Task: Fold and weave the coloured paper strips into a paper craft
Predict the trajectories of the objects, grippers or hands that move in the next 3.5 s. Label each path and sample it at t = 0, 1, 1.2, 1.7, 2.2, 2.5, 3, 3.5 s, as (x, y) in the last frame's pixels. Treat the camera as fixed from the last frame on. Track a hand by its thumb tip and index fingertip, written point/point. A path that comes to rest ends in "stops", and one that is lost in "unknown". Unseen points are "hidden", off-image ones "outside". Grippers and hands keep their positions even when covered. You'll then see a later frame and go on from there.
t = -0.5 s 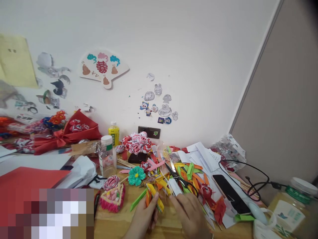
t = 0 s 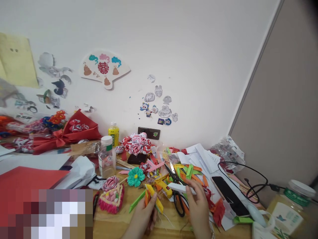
white folded paper strip: (179, 189) (162, 211) (162, 211) (162, 210) (162, 208) (162, 208) (162, 211) (162, 211)
left hand: (157, 191)/(158, 207) (164, 197)/(159, 207) (165, 199)/(161, 208) (164, 197)/(160, 207) (162, 196)/(157, 208) (163, 196)/(158, 208) (163, 197)/(159, 208) (165, 199)/(160, 207)
right hand: (188, 187)/(186, 182) (166, 201)/(166, 203) (163, 204)/(165, 208) (165, 201)/(165, 208) (164, 204)/(163, 209) (164, 205)/(164, 210) (162, 204)/(165, 214) (164, 203)/(166, 213)

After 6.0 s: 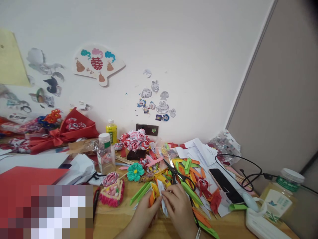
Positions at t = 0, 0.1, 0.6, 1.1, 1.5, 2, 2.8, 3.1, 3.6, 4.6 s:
bunch of yellow, orange and green folded paper strips: (154, 193) (154, 193) (155, 200) (156, 202) (156, 203) (156, 201) (155, 199) (154, 194) (149, 192) (149, 190)
white folded paper strip: (163, 198) (163, 198) (163, 203) (162, 206) (163, 207) (162, 206) (162, 204) (160, 199) (158, 192) (167, 185)
left hand: (165, 193)/(161, 198) (165, 194)/(161, 198) (163, 199)/(165, 200) (163, 200)/(164, 203) (163, 202)/(163, 206) (163, 200)/(165, 203) (162, 197)/(163, 202) (162, 193)/(162, 197) (160, 189)/(156, 201) (161, 188)/(155, 201)
right hand: (166, 196)/(161, 195) (165, 196)/(161, 196) (165, 196)/(161, 199) (165, 196)/(161, 200) (165, 197)/(162, 202) (166, 196)/(161, 199) (165, 198)/(160, 199) (165, 199)/(160, 197) (169, 199)/(160, 190) (170, 189)/(168, 178)

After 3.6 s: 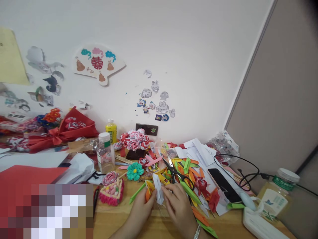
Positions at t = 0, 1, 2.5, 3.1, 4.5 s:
white folded paper strip: (158, 189) (167, 183) (170, 190) stops
green folded paper strip: (187, 165) (187, 165) (187, 165) (186, 167) (161, 192)
right hand: (168, 198)/(160, 188) (169, 188)/(168, 178) (185, 185)/(183, 188) (186, 178)/(184, 183) (164, 197)/(160, 184)

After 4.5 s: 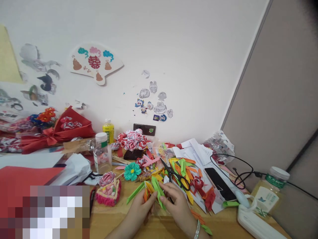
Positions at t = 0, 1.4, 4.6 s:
bunch of yellow, orange and green folded paper strips: (148, 191) (147, 188) (148, 175)
green folded paper strip: (158, 191) (158, 207) (158, 207)
left hand: (159, 190)/(153, 199) (157, 186)/(152, 199) (158, 175)/(154, 199)
right hand: (161, 196)/(158, 183) (192, 178)/(187, 181) (180, 179)/(177, 179)

